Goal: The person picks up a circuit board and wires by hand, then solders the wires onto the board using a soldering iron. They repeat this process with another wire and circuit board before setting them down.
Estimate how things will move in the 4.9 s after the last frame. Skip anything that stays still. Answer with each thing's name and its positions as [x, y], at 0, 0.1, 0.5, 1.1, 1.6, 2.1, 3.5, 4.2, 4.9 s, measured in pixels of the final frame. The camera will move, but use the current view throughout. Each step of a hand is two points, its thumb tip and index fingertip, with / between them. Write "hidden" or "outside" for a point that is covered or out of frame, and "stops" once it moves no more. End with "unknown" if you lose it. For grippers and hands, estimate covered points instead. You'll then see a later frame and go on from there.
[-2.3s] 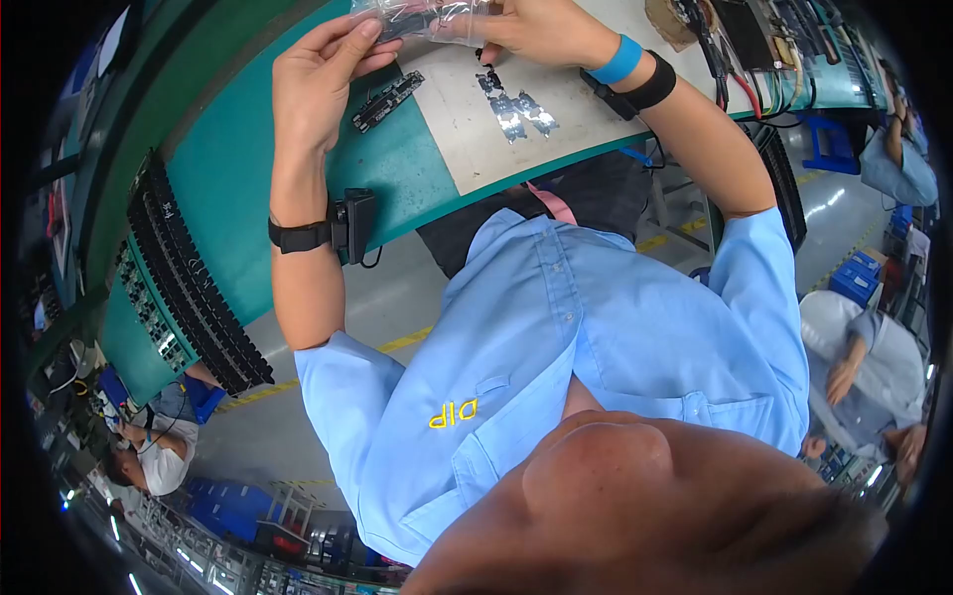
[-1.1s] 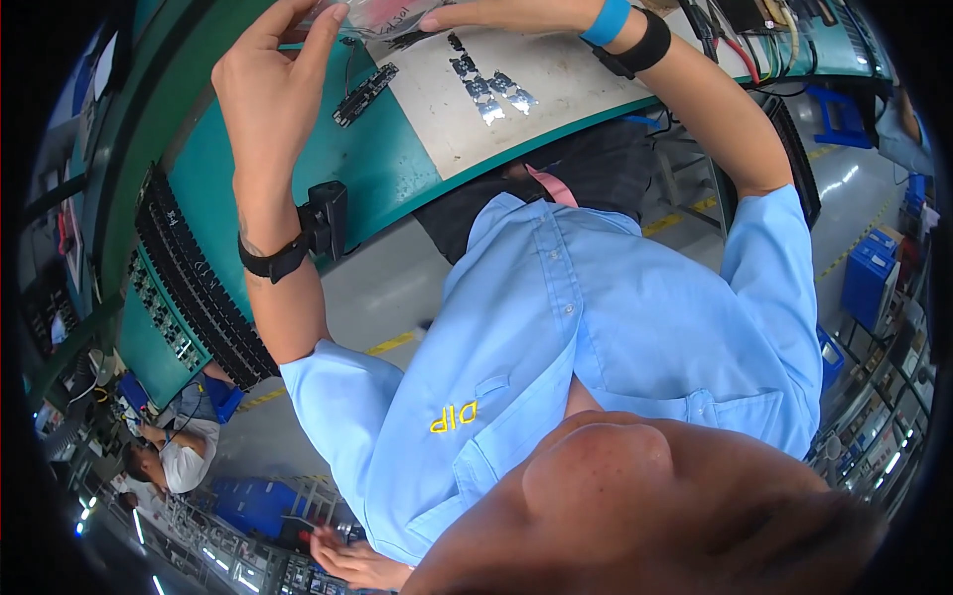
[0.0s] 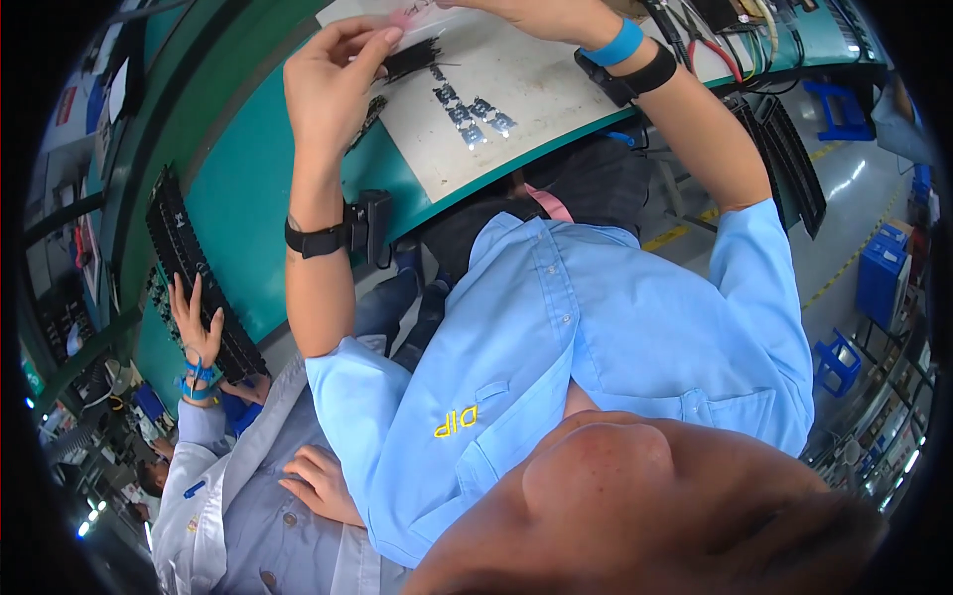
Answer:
clear plastic bag: [417, 18] [424, 2] [543, 84] hidden hidden hidden hidden hidden hidden
bundle of red wires: [402, 19] [414, 15] [340, 44] stops
left hand: [389, 32]/[376, 24] [407, 29]/[396, 21] [476, 69]/[465, 38] [490, 168]/[476, 133] [423, 159]/[403, 135] [392, 140]/[376, 130] [340, 192]/[326, 184] [394, 131]/[376, 120] [419, 128]/[407, 120]
right hand: outside outside [609, 96]/[600, 78] [776, 3]/outside [794, 29]/[800, 15] [430, 76]/[418, 62] [291, 147]/[289, 130] [310, 134]/[308, 121] [412, 25]/[409, 16]

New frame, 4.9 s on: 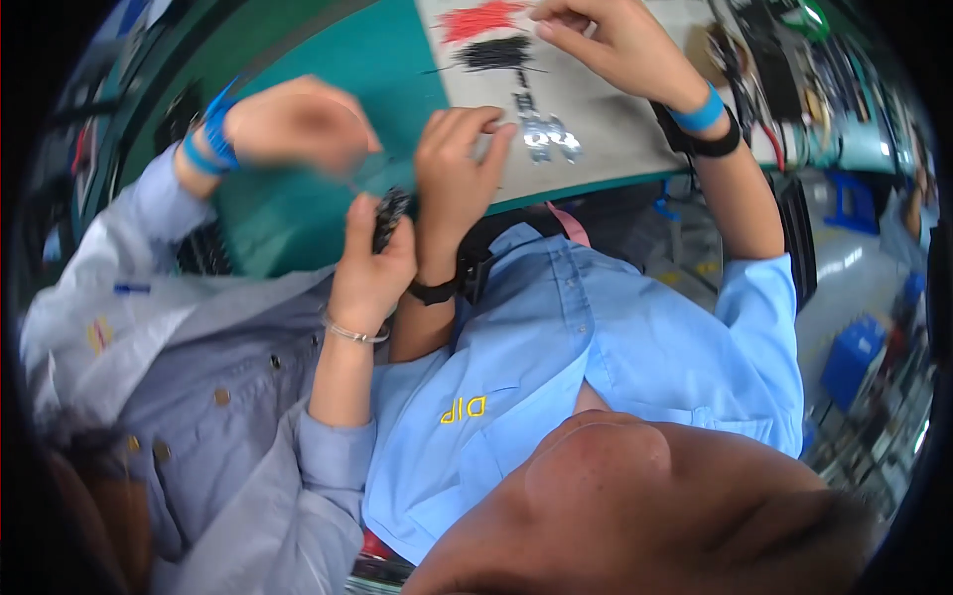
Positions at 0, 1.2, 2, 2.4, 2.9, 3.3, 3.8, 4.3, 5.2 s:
long strip of small black circuit boards: [529, 116] [535, 108] [540, 124] [527, 133] [519, 131] [509, 131] [512, 133] [553, 120] [574, 124]
left hand: [521, 128]/[513, 117] [520, 133]/[529, 108] [543, 126]/[519, 89] [544, 136]/[513, 96] [536, 123]/[474, 73] [525, 121]/[467, 74] [534, 124]/[475, 70] [554, 138]/[494, 77] [558, 137]/[500, 77]
right hand: [557, 38]/[552, 25] [557, 93]/[543, 79] [609, 141]/[595, 128] [607, 140]/[592, 129] [603, 142]/[583, 128] [598, 143]/[574, 127] [588, 149]/[576, 138] [598, 148]/[595, 149] [604, 158]/[601, 150]

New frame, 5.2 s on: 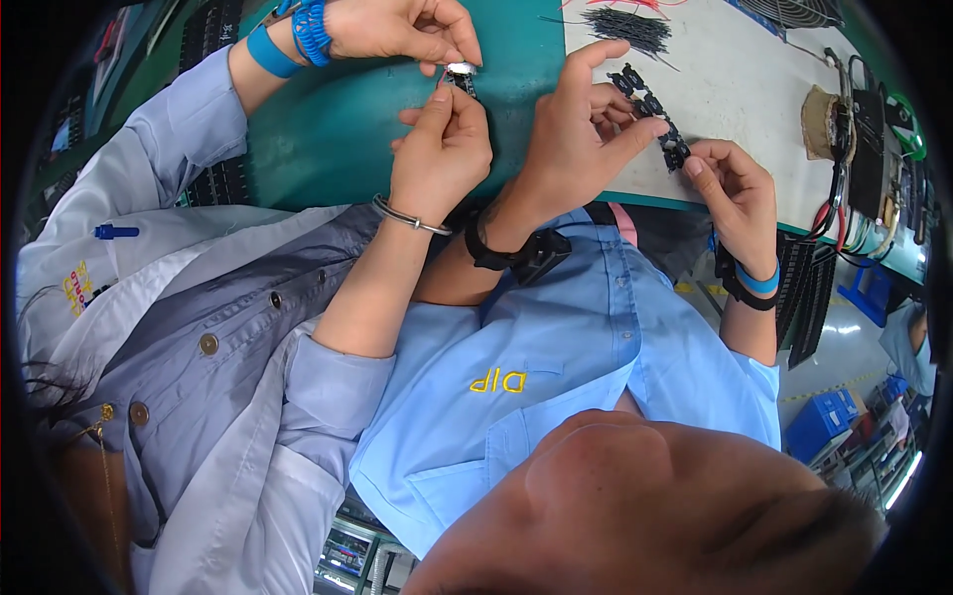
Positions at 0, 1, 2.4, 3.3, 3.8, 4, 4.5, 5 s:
circuit board with wired module: [459, 85] [459, 85] [691, 78] [683, 84] [655, 60] [590, 39] [533, 13] [599, 10]
long strip of small black circuit boards: [652, 113] [655, 80] stops
left hand: [658, 133]/[618, 49] [649, 179]/[633, 148] [667, 54]/[654, 27] [662, 50]/[659, 38] [608, 26]/[609, 21] outside outside [543, 16]/outside
right hand: [689, 166]/[686, 157] [716, 153]/[714, 130] [694, 46]/[679, 22] unknown

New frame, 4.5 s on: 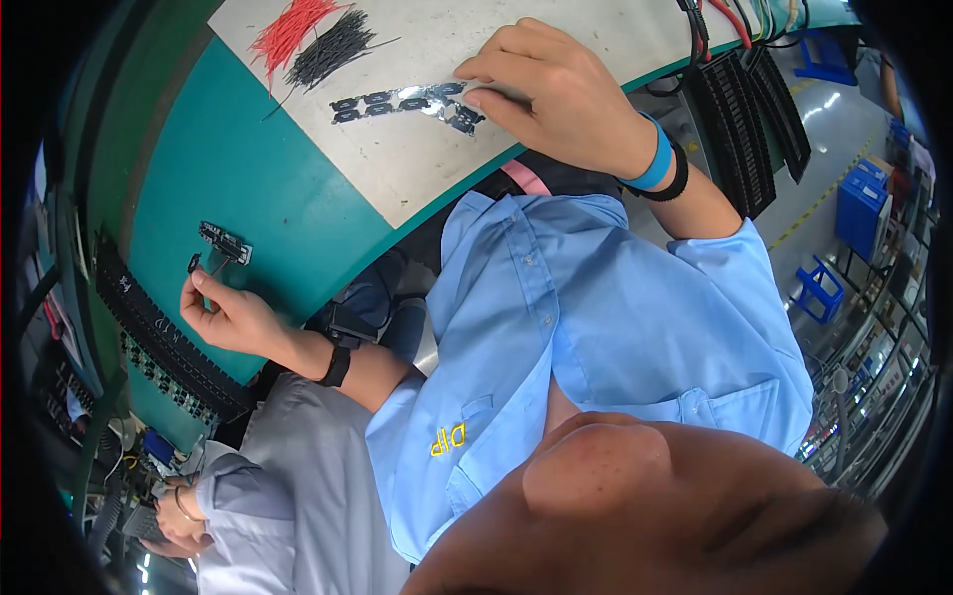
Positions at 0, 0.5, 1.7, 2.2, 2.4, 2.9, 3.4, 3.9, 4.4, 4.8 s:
long strip of small black circuit boards: [402, 101] [398, 99] [452, 79] [455, 81] [458, 83] [449, 79] [446, 81] [467, 38] stops
left hand: [194, 275]/[195, 273] [229, 245]/[178, 289] [394, 117]/[395, 101] [399, 115]/[397, 101] [394, 116]/[387, 102] [392, 115]/[379, 102] [391, 116]/[377, 101] [394, 120]/[366, 100] [294, 21]/[288, 8] [330, 6]/outside
right hand: [479, 94]/[470, 77] [475, 92]/[472, 80] [479, 91]/[458, 65] [476, 89]/[457, 66] [483, 91]/[461, 65] [478, 88]/[446, 63] [478, 87]/[445, 61] [495, 49]/[470, 24] [550, 14]/outside outside

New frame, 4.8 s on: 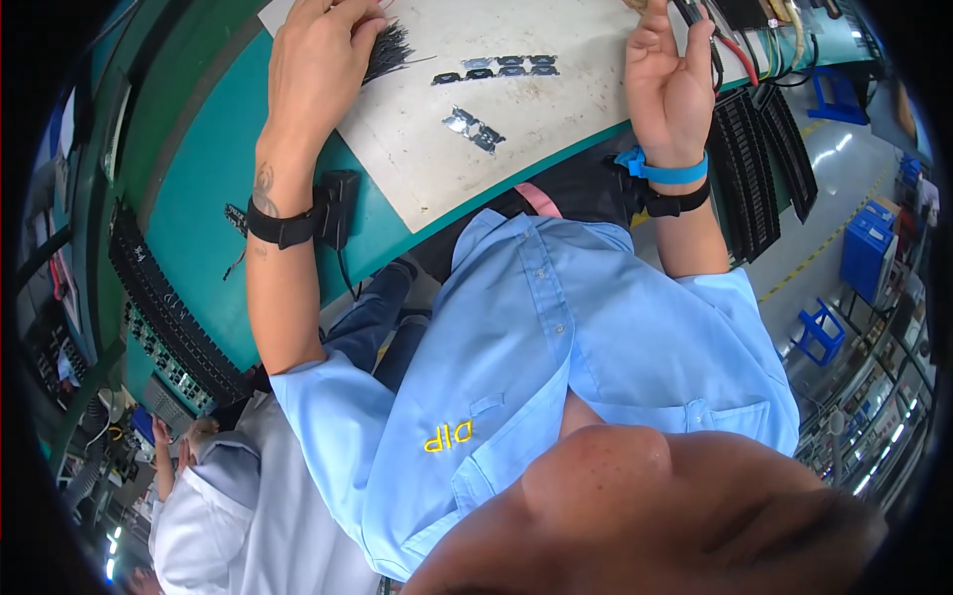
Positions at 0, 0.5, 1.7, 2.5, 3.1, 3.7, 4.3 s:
black soldering iron: [691, 15] [719, 11] [543, 84] [593, 77] stops
left hand: [377, 23]/[373, 6] [373, 18]/[366, 11] [422, 60]/[418, 51] [449, 86]/[442, 85] [443, 80]/[439, 81] [441, 76]/[435, 79] [443, 76]/[432, 81]
right hand: [709, 27]/outside [749, 45]/[744, 15] [513, 75]/[497, 44] [526, 65]/[543, 11] [531, 72]/[546, 14] stops

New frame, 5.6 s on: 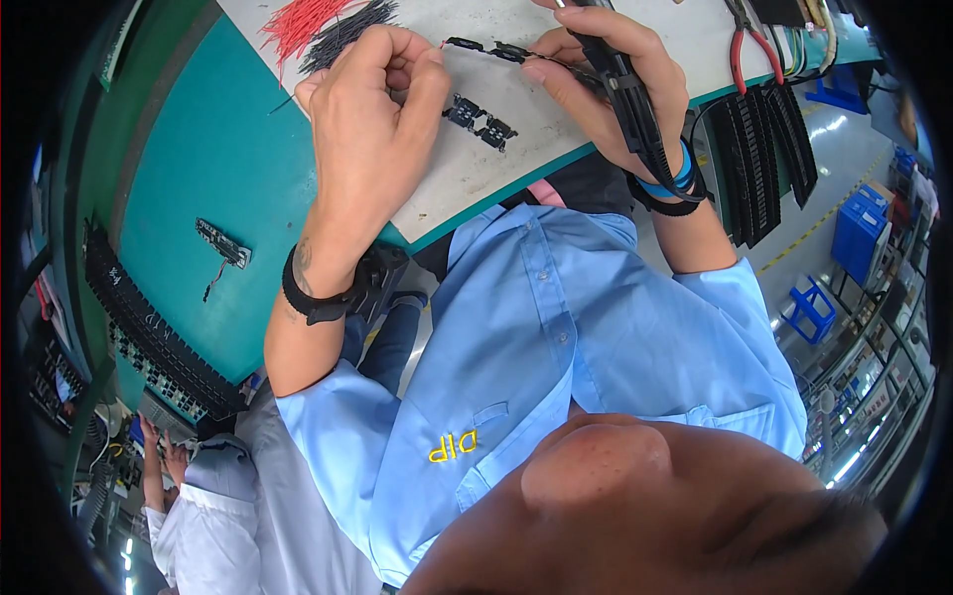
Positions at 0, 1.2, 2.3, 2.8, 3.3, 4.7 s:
long strip of small black circuit boards: [506, 52] [506, 57] [495, 69] [492, 67] [494, 59] [569, 30]
black soldering iron: [619, 79] [619, 80] [599, 78] [588, 73] [597, 76] [675, 74]
single red wire: [441, 48] [439, 52] [433, 55] [432, 55] [437, 49] [493, 39]
left hand: [438, 59]/[425, 64] [437, 65]/[425, 68] [432, 72]/[417, 73] [431, 71]/[418, 73] [440, 67]/[424, 68] [452, 82]/[435, 69]
right hand: [532, 71]/[559, 9] [531, 71]/[557, 11] [522, 96]/[545, 52] [515, 96]/[536, 64] [525, 85]/[548, 47] [596, 45]/[662, 0]

